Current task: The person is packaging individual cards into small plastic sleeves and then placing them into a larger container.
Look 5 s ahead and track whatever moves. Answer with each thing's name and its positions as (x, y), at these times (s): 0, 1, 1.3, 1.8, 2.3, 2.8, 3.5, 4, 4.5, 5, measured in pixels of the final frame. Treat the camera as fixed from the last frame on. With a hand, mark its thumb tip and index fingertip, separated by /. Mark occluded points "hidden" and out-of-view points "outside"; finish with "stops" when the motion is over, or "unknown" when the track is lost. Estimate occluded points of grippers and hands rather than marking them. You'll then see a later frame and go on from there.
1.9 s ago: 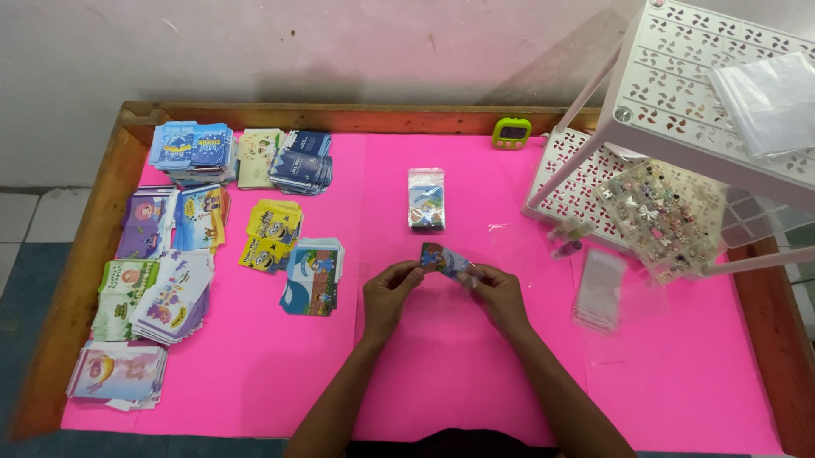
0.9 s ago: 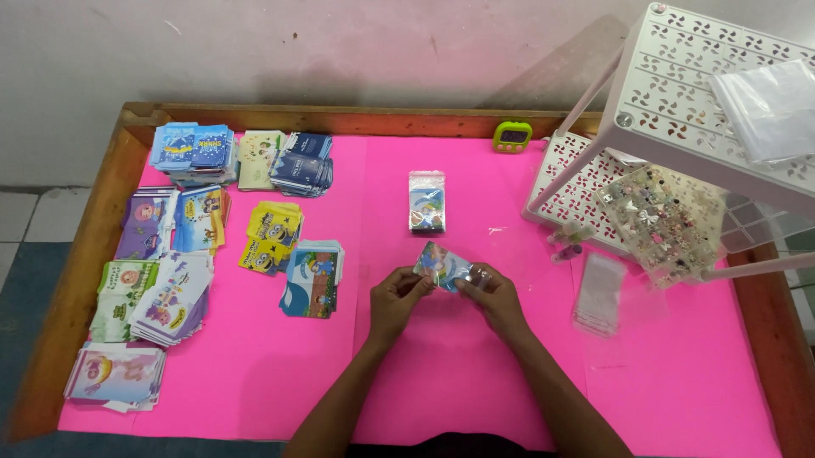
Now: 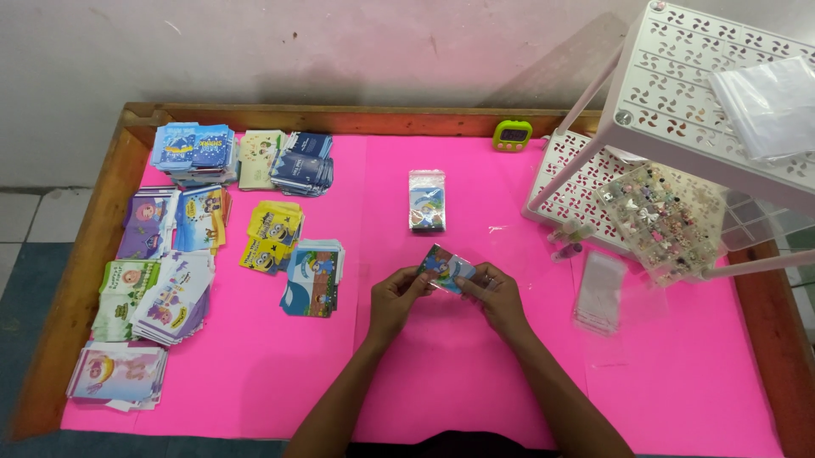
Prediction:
blue cartoon card in clear sleeve: (447, 270) (445, 273) (445, 273) (429, 262) (451, 269) (436, 243) (425, 198) stops
left hand: (426, 275)/(428, 269) (417, 271)/(419, 268) (419, 273)/(419, 269) (408, 271)/(407, 261) (446, 295)/(437, 278) (424, 278)/(415, 265) (411, 274)/(411, 264) (379, 262)/(375, 253) (337, 266)/(322, 260) (321, 261)/(320, 268)
right hand: (458, 283)/(465, 277) (455, 286)/(459, 278) (456, 287)/(462, 281) (483, 259)/(464, 266) (476, 266)/(472, 269) (443, 264)/(445, 260) (433, 219)/(444, 218) (427, 263)/(438, 266) (423, 292)/(429, 290) (426, 289)/(432, 289)

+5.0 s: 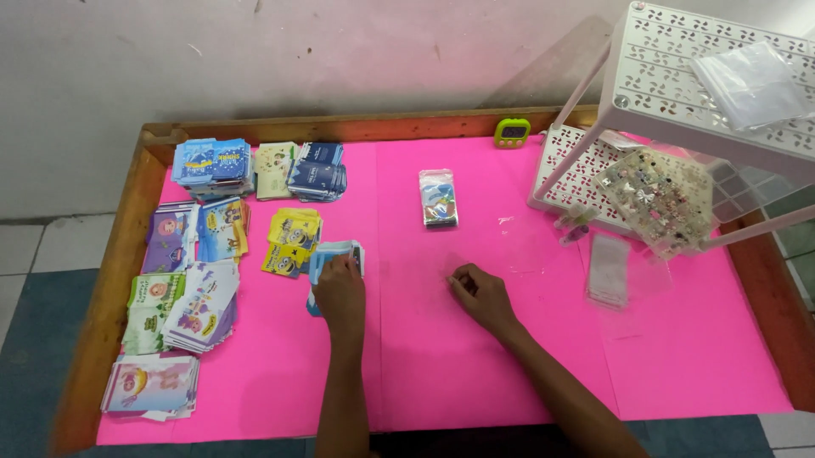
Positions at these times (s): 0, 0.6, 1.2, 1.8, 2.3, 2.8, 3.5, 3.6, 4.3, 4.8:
unfolded cartoon card with white back: (332, 276) (443, 295) (452, 297) (451, 289) (449, 287) (447, 279) (449, 276) (449, 276) (438, 274) (448, 278)
left hand: (348, 261)/(346, 268) (442, 262)/(440, 265) (462, 269)/(454, 270) (456, 272)/(450, 255) (454, 266)/(445, 245) (453, 270)/(435, 235) (444, 263)/(438, 232) (444, 262)/(437, 232) (435, 249)/(423, 224) (454, 277)/(452, 263)
right hand: (450, 281)/(456, 280) (481, 264)/(464, 274) (471, 263)/(467, 272) (472, 263)/(472, 264) (471, 261)/(471, 264) (478, 257)/(476, 260) (474, 256)/(474, 257) (476, 257)/(475, 258) (466, 270)/(471, 276) (497, 271)/(509, 276)

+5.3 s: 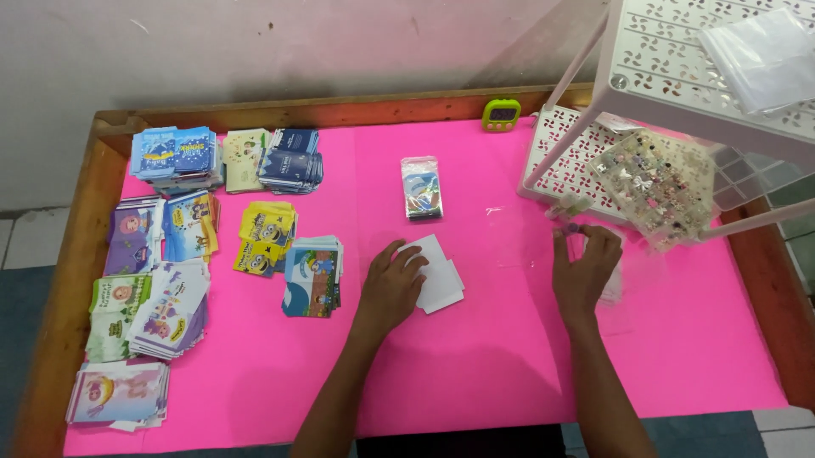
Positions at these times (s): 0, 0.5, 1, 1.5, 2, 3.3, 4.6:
small tube with purple cap: (568, 230) (451, 308) (443, 316) (451, 266) (453, 263) (452, 266) (465, 292)
right hand: (556, 231)/(579, 230) (442, 312)/(448, 299) (433, 317)/(438, 309) (442, 267)/(450, 259) (441, 265)/(453, 258) (445, 268)/(454, 263) (458, 295)/(467, 290)

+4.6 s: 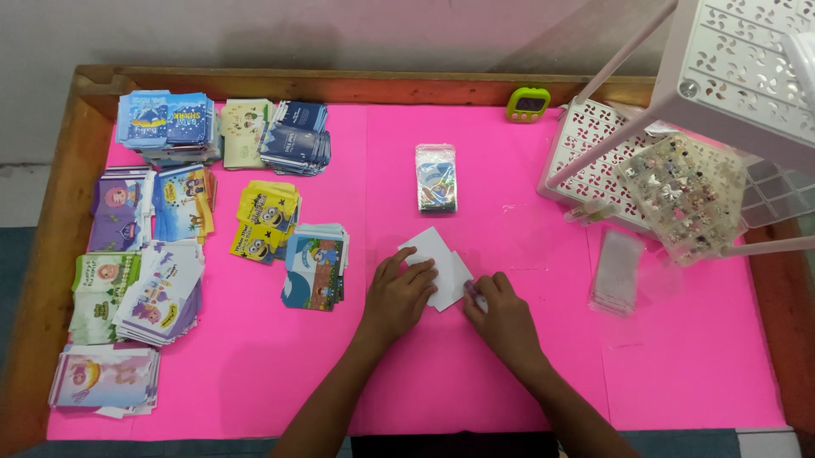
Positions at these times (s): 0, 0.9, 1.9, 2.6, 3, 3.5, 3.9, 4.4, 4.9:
small tube with purple cap: (476, 296) (470, 273) (455, 318) (465, 268) (462, 266) (458, 309) (459, 309) (461, 264) (461, 266)
right hand: (468, 299)/(478, 294) (458, 276)/(470, 269) (443, 314)/(458, 321) (454, 270)/(466, 267) (450, 266)/(466, 266) (450, 309)/(464, 311) (451, 310)/(463, 309) (451, 266)/(465, 263) (452, 268)/(466, 265)

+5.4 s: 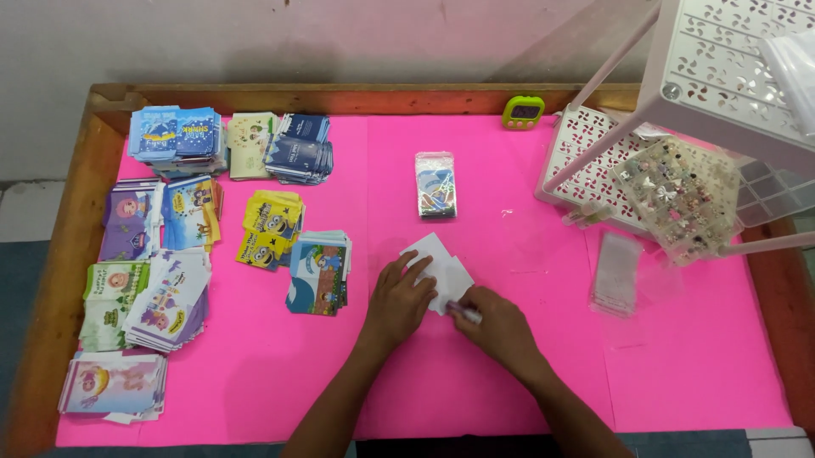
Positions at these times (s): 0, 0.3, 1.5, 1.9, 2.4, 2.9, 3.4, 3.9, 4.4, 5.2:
small tube with purple cap: (465, 312) (467, 310) (463, 312) (468, 277) (470, 293) (468, 302) (466, 274) (458, 317) (455, 319) (576, 248)
left hand: (435, 289)/(432, 282) (436, 288)/(432, 282) (432, 287)/(434, 268) (432, 287)/(437, 262) (433, 289)/(441, 268) (436, 288)/(443, 269) (436, 289)/(445, 271) (429, 288)/(443, 271) (430, 288)/(442, 277) (443, 295)/(448, 274)
right hand: (454, 315)/(463, 307) (458, 309)/(468, 304) (454, 313)/(463, 309) (458, 279)/(472, 277) (463, 296)/(476, 294) (461, 303)/(473, 302) (456, 277)/(471, 273) (451, 314)/(464, 317) (447, 317)/(460, 319) (571, 250)/(586, 241)

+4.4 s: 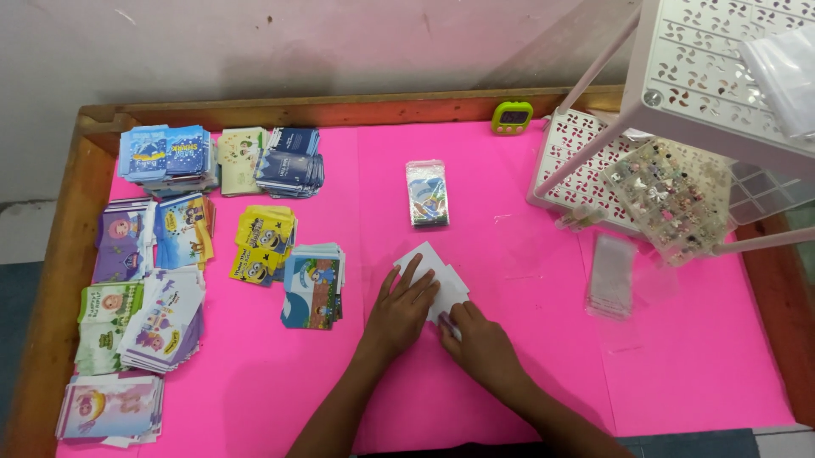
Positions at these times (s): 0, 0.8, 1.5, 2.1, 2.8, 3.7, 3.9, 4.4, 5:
small tube with purple cap: (451, 327) (568, 251) (566, 237) stops
left hand: (424, 297)/(435, 286) (437, 304)/(441, 282) (453, 347)/(442, 282) (443, 330)/(444, 286) (432, 323)/(442, 318) (427, 328)/(441, 308) (427, 327)/(440, 317) (424, 327)/(440, 317) (423, 327)/(440, 303)
right hand: (442, 326)/(456, 327) (562, 255)/(577, 245) (561, 253)/(598, 238) (469, 321)/(462, 306) (466, 317)/(469, 302) (445, 321)/(457, 332) (457, 319)/(470, 332) (474, 309)/(489, 325) (460, 319)/(474, 333)

